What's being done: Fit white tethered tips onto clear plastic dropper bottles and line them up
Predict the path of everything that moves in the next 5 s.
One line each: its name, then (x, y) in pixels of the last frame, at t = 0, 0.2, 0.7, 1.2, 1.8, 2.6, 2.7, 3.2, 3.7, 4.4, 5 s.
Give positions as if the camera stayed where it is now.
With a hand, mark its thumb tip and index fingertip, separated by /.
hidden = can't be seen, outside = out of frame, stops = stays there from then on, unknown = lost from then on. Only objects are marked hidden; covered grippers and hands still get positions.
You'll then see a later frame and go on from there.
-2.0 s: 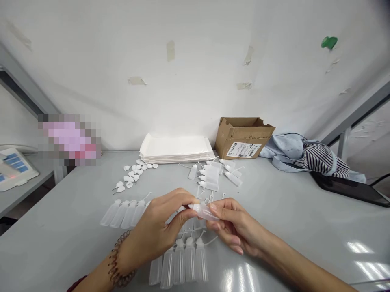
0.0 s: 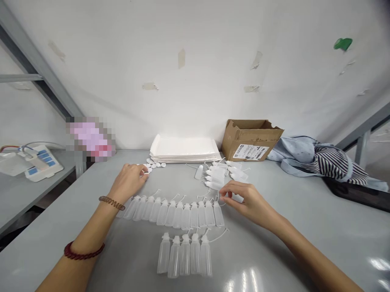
clear plastic dropper bottle: (219, 215) (219, 215) (219, 214) (218, 205) (213, 226) (213, 232) (213, 233) (213, 235) (208, 217) (213, 207) (211, 206)
white needle tip cap: hidden hidden (152, 174) (172, 176) (200, 206) (202, 213) (202, 214) (202, 215) (197, 204) stops
left hand: (148, 174)/(149, 173) (150, 176)/(151, 176) (154, 176)/(155, 172) (174, 178)/(175, 176) (202, 206)/(205, 208) (205, 213)/(206, 218) (205, 213)/(207, 220) (206, 214)/(207, 221) (200, 205)/(195, 216) (202, 208)/(209, 205) (201, 201)/(198, 218)
right hand: (221, 198)/(220, 200) (220, 219)/(214, 200) (220, 232)/(212, 203) (218, 219)/(210, 192) (215, 254)/(204, 209) (217, 262)/(208, 220) (217, 263)/(210, 222) (216, 267)/(210, 222) (217, 231)/(207, 214) (218, 198)/(223, 226) (216, 210)/(205, 205)

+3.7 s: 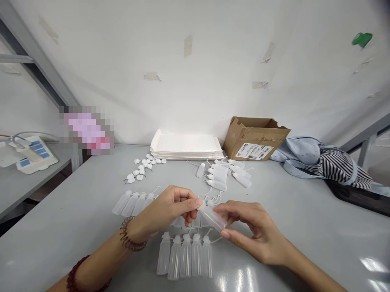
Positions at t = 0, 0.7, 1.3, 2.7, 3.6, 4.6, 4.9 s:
clear plastic dropper bottle: (213, 218) (218, 208) (216, 207) (220, 208) (245, 168) stops
white needle tip cap: (200, 204) (204, 205) (201, 204) (210, 210) (235, 163) hidden hidden
left hand: (204, 205)/(198, 217) (206, 208)/(213, 205) (205, 201)/(201, 218) (206, 214)/(210, 219) (156, 161)/(158, 161) (141, 178)/(145, 177) (148, 177)/(148, 177)
right hand: (221, 234)/(211, 215) (222, 198)/(228, 228) (221, 210)/(208, 205) (225, 199)/(226, 216) (245, 165)/(247, 167) (210, 231)/(204, 200) (209, 238)/(203, 201)

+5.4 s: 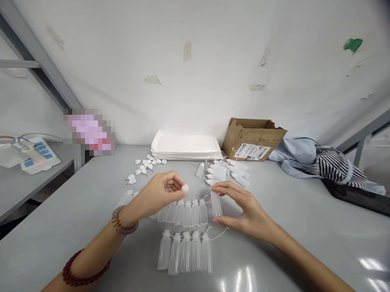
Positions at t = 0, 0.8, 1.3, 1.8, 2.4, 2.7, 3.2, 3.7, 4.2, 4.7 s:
clear plastic dropper bottle: (216, 204) (220, 210) (215, 199) (212, 205) (213, 204) (214, 207) (212, 210) (214, 208) (222, 187) (242, 182)
white needle tip cap: (185, 188) (201, 206) (200, 200) (201, 204) (204, 201) (203, 203) (201, 209) (204, 207) (212, 183) (234, 180)
left hand: (188, 193)/(183, 190) (203, 209)/(206, 209) (201, 200)/(202, 208) (200, 207)/(205, 209) (203, 197)/(198, 213) (206, 205)/(203, 219) (204, 196)/(193, 221) (206, 207)/(203, 218) (182, 180)/(183, 173) (135, 176)/(134, 175)
right hand: (215, 221)/(209, 191) (233, 213)/(217, 199) (225, 196)/(215, 193) (217, 204)/(209, 206) (217, 205)/(208, 208) (217, 205)/(212, 215) (219, 218)/(208, 205) (218, 201)/(214, 218) (230, 189)/(221, 190) (242, 184)/(240, 181)

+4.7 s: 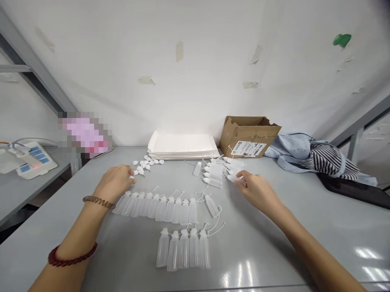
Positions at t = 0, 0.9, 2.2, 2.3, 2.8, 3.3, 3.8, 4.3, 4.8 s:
clear plastic dropper bottle: (212, 207) (212, 207) (226, 198) (222, 195) (221, 197) (217, 197) (219, 191) (225, 190) (220, 191)
left hand: (132, 178)/(131, 176) (143, 177)/(139, 178) (222, 203)/(231, 200) (218, 202)/(226, 199) (217, 201)/(222, 197) (217, 200)/(219, 194) (187, 188)/(188, 181) (138, 182)/(138, 182) (151, 177)/(145, 179)
right hand: (238, 180)/(237, 178) (227, 210)/(222, 213) (231, 185)/(233, 188) (231, 186)/(231, 190) (227, 191)/(225, 184) (220, 193)/(217, 188) (225, 186)/(220, 177) (223, 189)/(219, 172) (216, 195)/(213, 182)

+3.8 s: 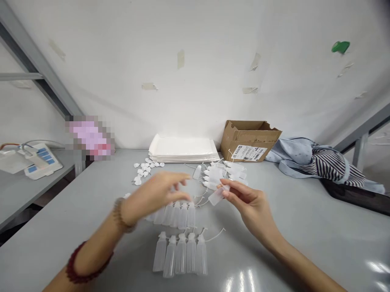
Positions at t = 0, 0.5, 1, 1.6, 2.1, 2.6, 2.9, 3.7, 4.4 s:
clear plastic dropper bottle: (218, 195) (225, 195) (219, 196) (210, 203) (211, 208) (211, 207) (211, 213) (209, 211) (229, 177)
white needle tip cap: hidden hidden (145, 176) (201, 201) (204, 206) (205, 204) (203, 209) (204, 210) hidden
left hand: (185, 192)/(187, 184) (138, 185)/(139, 185) (151, 180)/(145, 182) (203, 204)/(203, 201) (203, 208)/(207, 211) (206, 206)/(199, 209) (206, 210)/(201, 222) (206, 207)/(200, 224) (189, 184)/(189, 193)
right hand: (223, 191)/(219, 182) (222, 193)/(218, 176) (215, 199)/(212, 186) (211, 208)/(203, 195) (211, 211)/(204, 201) (213, 213)/(209, 204) (212, 217)/(209, 216) (210, 215)/(209, 222) (228, 183)/(233, 185)

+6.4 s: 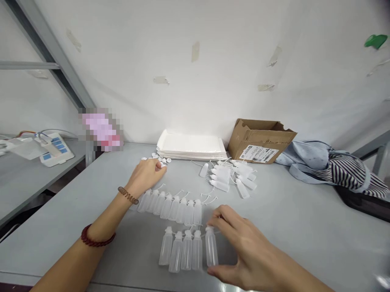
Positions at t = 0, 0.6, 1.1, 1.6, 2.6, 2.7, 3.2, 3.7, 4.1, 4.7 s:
clear plastic dropper bottle: (211, 247) (230, 230) (230, 211) (221, 204) (223, 205) (224, 206) (222, 210) (221, 211) (222, 209) (219, 208)
white needle tip cap: (163, 165) (208, 214) (210, 208) (207, 203) (212, 203) (212, 203) (207, 207) (208, 209) (213, 209) (210, 206)
left hand: (167, 167)/(162, 173) (210, 221)/(212, 220) (211, 213)/(216, 215) (208, 207)/(212, 210) (214, 202)/(205, 214) (213, 206)/(208, 212) (209, 191)/(204, 217) (215, 201)/(205, 221) (214, 213)/(216, 215) (212, 205)/(197, 222)
right hand: (213, 270)/(207, 231) (243, 251)/(212, 214) (244, 207)/(218, 205) (228, 202)/(214, 201) (226, 196)/(226, 214) (227, 195)/(227, 214) (225, 214)/(218, 205) (224, 218)/(216, 207) (224, 199)/(229, 221) (220, 206)/(211, 211)

